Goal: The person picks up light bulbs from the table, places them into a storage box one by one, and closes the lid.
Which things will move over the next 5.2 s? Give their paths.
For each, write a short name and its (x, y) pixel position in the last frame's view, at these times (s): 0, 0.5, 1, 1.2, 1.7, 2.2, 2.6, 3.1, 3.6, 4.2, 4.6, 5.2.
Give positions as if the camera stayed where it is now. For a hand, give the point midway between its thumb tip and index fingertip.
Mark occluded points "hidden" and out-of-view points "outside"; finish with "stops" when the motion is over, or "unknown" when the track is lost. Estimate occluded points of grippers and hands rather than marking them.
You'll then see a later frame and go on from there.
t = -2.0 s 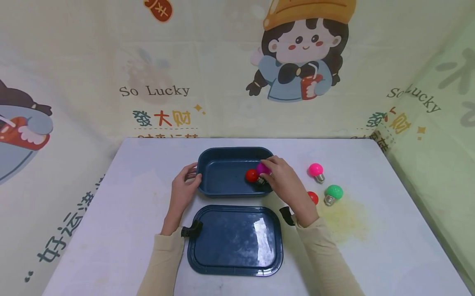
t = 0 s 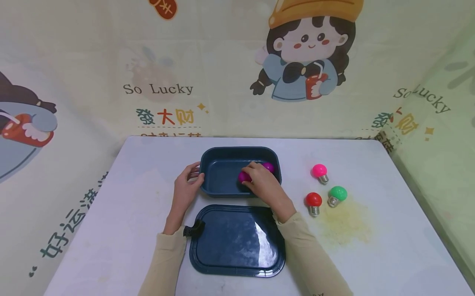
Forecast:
purple light bulb: (244, 178) (241, 178) (241, 180) (241, 180) (243, 188) stops
right hand: (241, 179) (238, 180) (238, 182) (237, 181) (242, 180) (251, 180) (261, 180) (274, 181) (283, 183) (293, 187) (297, 190) (306, 196)

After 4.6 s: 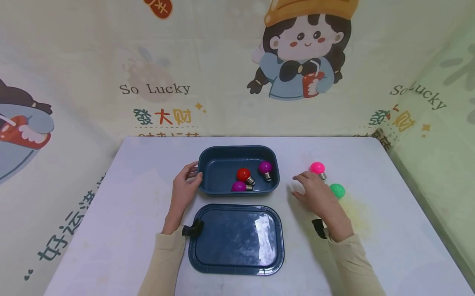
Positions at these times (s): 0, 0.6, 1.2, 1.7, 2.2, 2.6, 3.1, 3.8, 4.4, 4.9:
red light bulb: (312, 199) (312, 199) (312, 198) (313, 198) (309, 192) (305, 186) (299, 181) (289, 176) (279, 173) (271, 172)
right hand: (295, 189) (304, 194) (308, 198) (309, 198) (305, 192) (301, 186) (294, 180) (284, 175) (274, 171) (266, 171)

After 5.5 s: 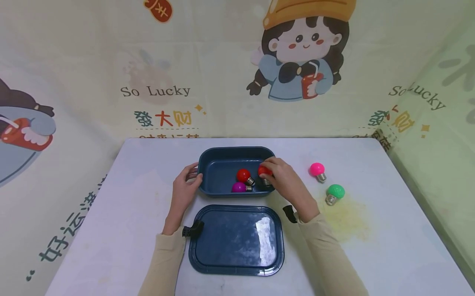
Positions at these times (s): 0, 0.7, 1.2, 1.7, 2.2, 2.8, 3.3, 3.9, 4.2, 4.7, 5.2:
red light bulb: (264, 173) (259, 174) (256, 174) (254, 174) (251, 174) (250, 173) (250, 173) (250, 173) stops
right hand: (261, 174) (255, 174) (252, 174) (250, 174) (249, 174) (247, 173) (246, 174) (246, 173) (248, 174) (251, 172) (258, 171)

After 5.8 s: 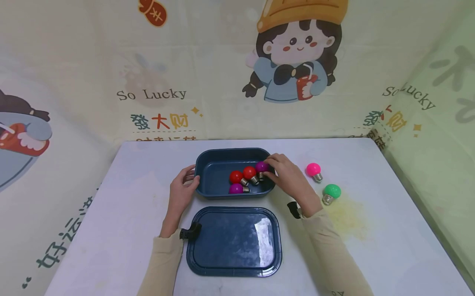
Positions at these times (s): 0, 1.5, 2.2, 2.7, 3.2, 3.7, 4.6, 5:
right hand: (265, 171) (289, 171) (298, 172) (305, 171) (309, 170) (313, 171) (313, 168) (310, 166)

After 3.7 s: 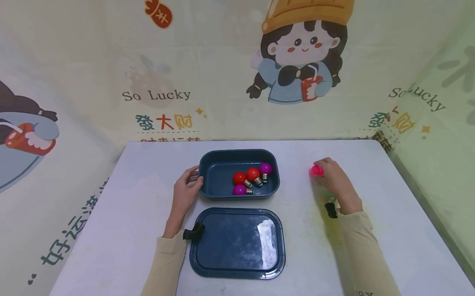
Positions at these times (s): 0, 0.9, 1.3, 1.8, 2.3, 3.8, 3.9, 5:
pink light bulb: (317, 171) (317, 168) (313, 166) (305, 166) (296, 166) (271, 169) (270, 168) (253, 170)
right hand: (318, 172) (317, 170) (314, 167) (305, 168) (297, 167) (270, 167) (269, 167) (251, 170)

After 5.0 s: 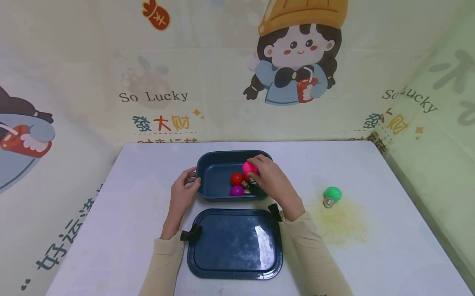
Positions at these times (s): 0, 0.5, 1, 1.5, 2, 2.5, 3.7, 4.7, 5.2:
pink light bulb: (250, 170) (243, 172) (237, 175) (230, 176) (225, 177) (221, 179) (217, 179) (211, 189) (211, 189)
right hand: (248, 171) (241, 172) (234, 175) (227, 177) (221, 178) (218, 179) (214, 181) (216, 179) (220, 178)

